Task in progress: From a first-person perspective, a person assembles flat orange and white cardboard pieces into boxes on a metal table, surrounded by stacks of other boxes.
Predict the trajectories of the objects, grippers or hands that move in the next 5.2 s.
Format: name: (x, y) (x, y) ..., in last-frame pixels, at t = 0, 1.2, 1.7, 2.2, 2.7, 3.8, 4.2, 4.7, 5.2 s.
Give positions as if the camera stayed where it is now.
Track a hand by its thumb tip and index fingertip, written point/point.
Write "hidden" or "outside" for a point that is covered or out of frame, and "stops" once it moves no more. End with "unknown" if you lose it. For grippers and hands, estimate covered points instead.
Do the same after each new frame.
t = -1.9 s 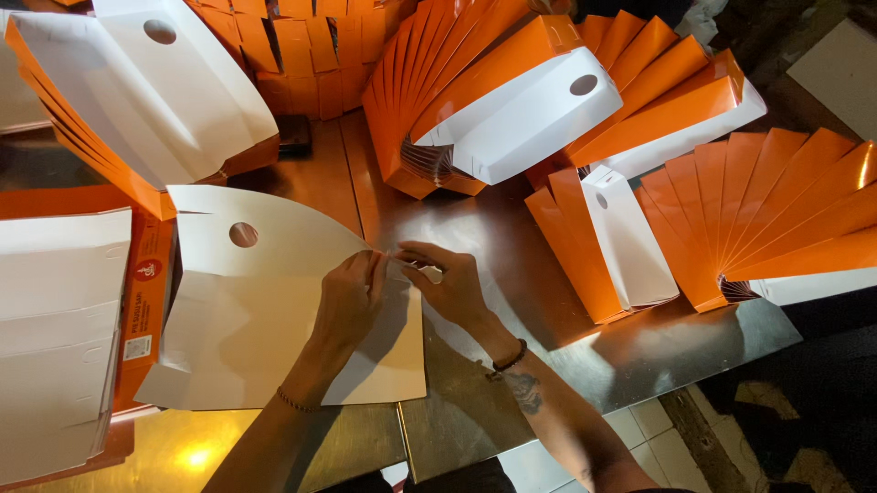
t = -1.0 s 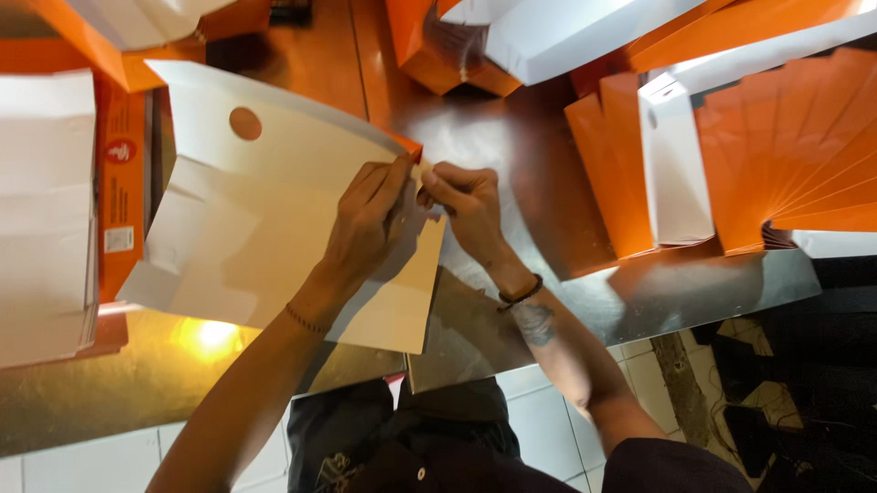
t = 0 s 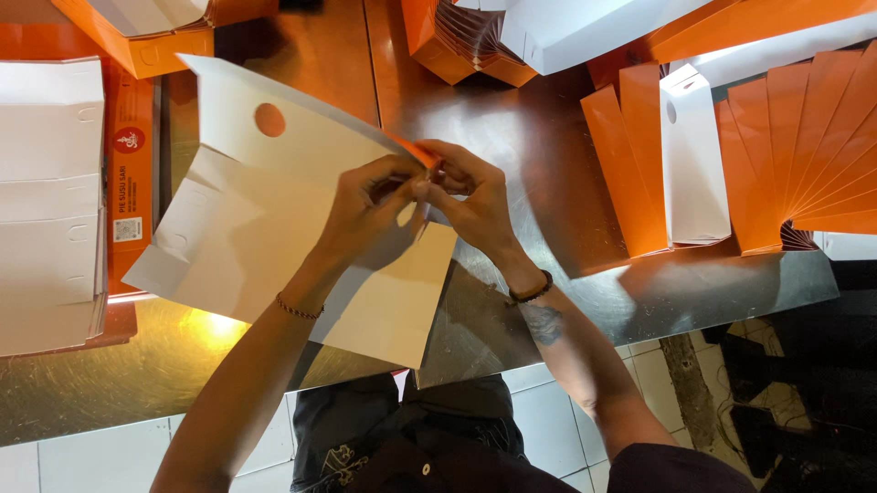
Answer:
orange and white cardboard box: (302, 219) (252, 149) (246, 134) (270, 123) (286, 139) (421, 54) (293, 147) (283, 122) (280, 126)
left hand: (430, 195)/(432, 179) (373, 172)/(386, 172) (365, 252)/(356, 263) (376, 285)/(392, 293) (388, 296)/(417, 281) (430, 181)/(432, 179) (396, 169)/(409, 154) (408, 200)/(410, 196) (413, 201)/(404, 198)
right hand: (418, 194)/(433, 141) (438, 187)/(438, 187) (444, 173)/(440, 182) (441, 180)/(438, 187) (435, 188)/(445, 178) (470, 146)/(472, 125) (415, 192)/(443, 164) (444, 167)/(449, 160) (440, 167)/(436, 171)

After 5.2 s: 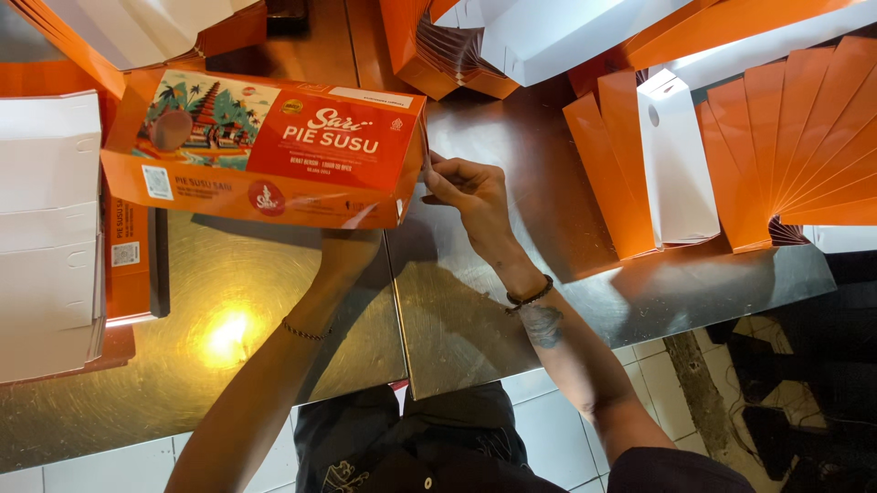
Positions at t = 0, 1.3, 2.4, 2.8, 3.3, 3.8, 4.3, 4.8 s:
orange and white cardboard box: (267, 148) (256, 169) (293, 100) (306, 117) (289, 156) (298, 195) (298, 185) (303, 192)
left hand: (402, 214)/(393, 211) (406, 227)/(396, 199) (386, 181)/(381, 178) (432, 227)/(388, 138) (401, 199)/(403, 186) (377, 189)/(387, 178) (383, 189)/(398, 177) (404, 199)/(412, 177)
right hand: (422, 179)/(419, 183) (393, 221)/(414, 198) (401, 264)/(419, 134) (384, 266)/(409, 140) (410, 207)/(405, 157) (430, 182)/(424, 170) (429, 190)/(424, 191) (425, 191)/(421, 199)

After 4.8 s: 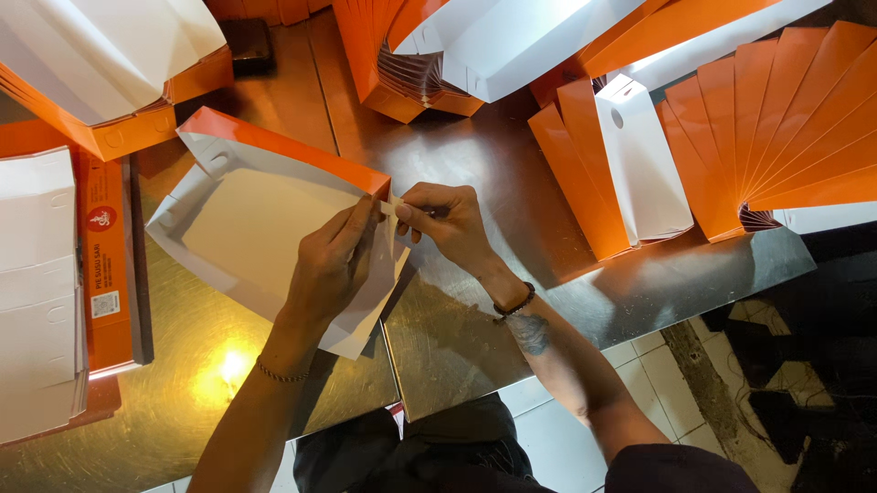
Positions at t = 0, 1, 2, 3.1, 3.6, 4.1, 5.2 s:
orange and white cardboard box: (274, 226) (279, 246) (302, 237) (245, 172) (287, 226) (303, 202) (262, 233)
left hand: (375, 223)/(380, 201) (381, 231)/(385, 225) (386, 240)/(400, 215) (345, 211)/(347, 207) (401, 248)/(392, 202) (390, 241)/(388, 247) (359, 211)/(369, 225)
right hand: (396, 213)/(394, 221) (384, 244)/(390, 233) (390, 224)/(390, 182) (384, 237)/(368, 193) (367, 239)/(373, 195) (424, 194)/(422, 152) (386, 219)/(377, 215)

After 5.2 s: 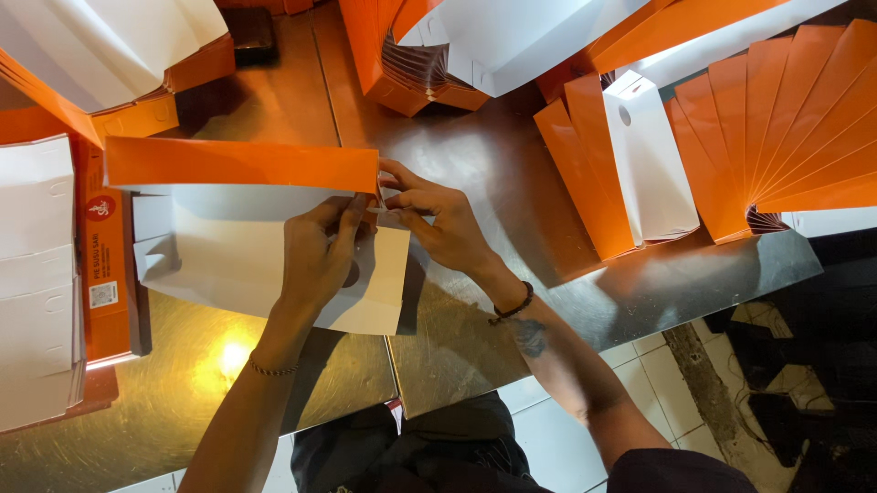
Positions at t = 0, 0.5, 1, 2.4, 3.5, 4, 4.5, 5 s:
orange and white cardboard box: (260, 226) (271, 218) (293, 194) (235, 121) (274, 111) (282, 117) stops
left hand: (360, 205)/(369, 220) (367, 223)/(374, 240) (402, 247)/(391, 229) (356, 228)/(355, 236) (382, 212)/(382, 209) (381, 223)/(376, 206) (379, 218)/(378, 204) (389, 229)/(391, 217)
right hand: (386, 214)/(377, 210) (381, 234)/(383, 225) (382, 238)/(398, 189) (401, 228)/(408, 173) (386, 209)/(388, 199) (390, 212)/(386, 207) (387, 217)/(390, 213) (380, 237)/(390, 224)

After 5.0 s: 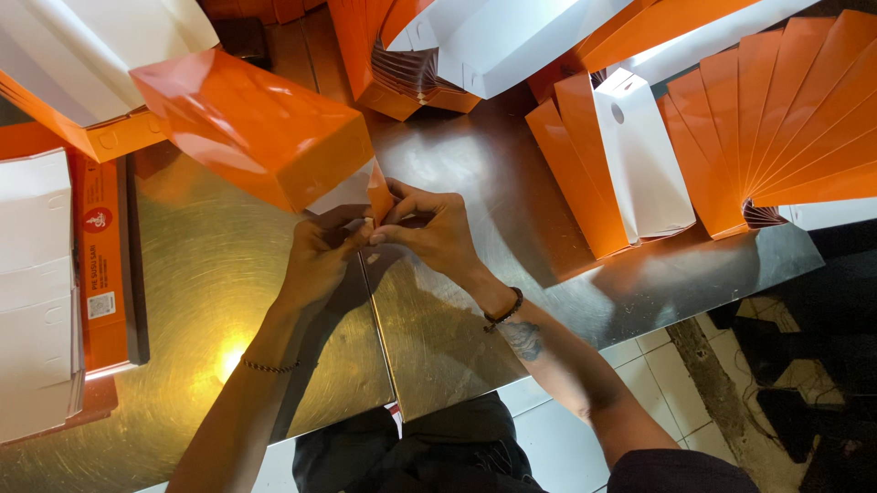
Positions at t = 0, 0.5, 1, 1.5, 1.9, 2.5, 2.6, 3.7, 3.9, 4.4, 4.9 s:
orange and white cardboard box: (267, 130) (262, 150) (257, 165) (316, 161) (284, 179) (353, 199) (361, 200) (364, 176) (260, 159) outside outside
left hand: (381, 234)/(383, 222) (374, 233)/(376, 220) (369, 240)/(374, 224) (426, 285)/(432, 271) (364, 220)/(355, 178) (400, 266)/(369, 264) (411, 273)/(376, 262) (376, 258)/(374, 236) (271, 232)/(312, 195) (377, 236)/(367, 227) (377, 260)/(372, 246)
right hand: (372, 242)/(382, 229) (373, 241)/(388, 221) (375, 252)/(391, 223) (444, 192)/(442, 175) (395, 224)/(402, 208) (381, 259)/(406, 168) (380, 254)/(400, 173) (410, 242)/(385, 251) (361, 309)/(343, 283) (169, 163)/(197, 188) (96, 141)/(88, 154)

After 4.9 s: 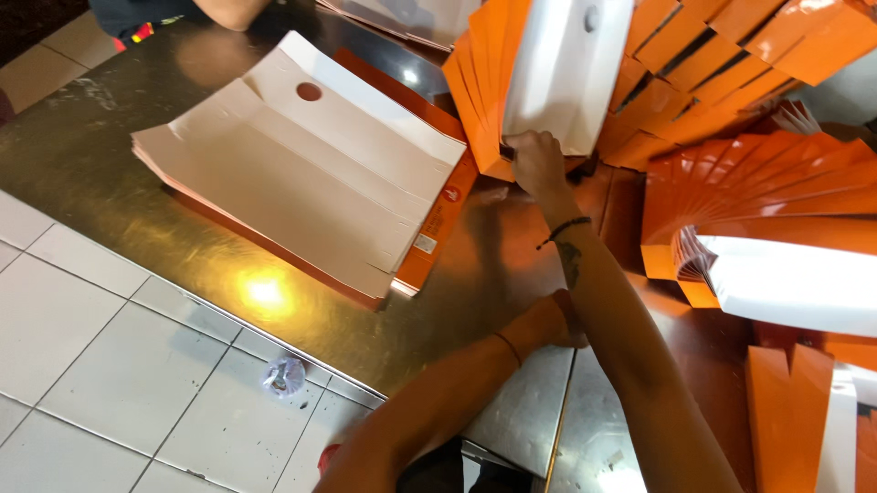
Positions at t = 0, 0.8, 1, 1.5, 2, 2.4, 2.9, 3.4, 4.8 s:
orange and white cardboard box: (562, 71) (565, 89) stops
flat orange and white cardboard box blank: (304, 167) (304, 167) (310, 157) (407, 60) (448, 247) (454, 233) (537, 304) (463, 269) (477, 291)
left hand: (602, 356)/(590, 341) (613, 343)/(593, 343) (605, 341)/(597, 338) (588, 342)/(568, 337) (653, 414)/(653, 410) (604, 337)/(582, 317) (610, 443)/(609, 428) (658, 351)/(628, 309) (663, 327)/(687, 318)
right hand: (516, 157)/(503, 159) (318, 329)/(335, 235) (329, 298)/(341, 255) (478, 123)/(466, 125) (623, 286)/(618, 280) (642, 324)/(644, 305) (690, 336)/(683, 324) (643, 335)/(654, 303) (674, 335)/(661, 339)

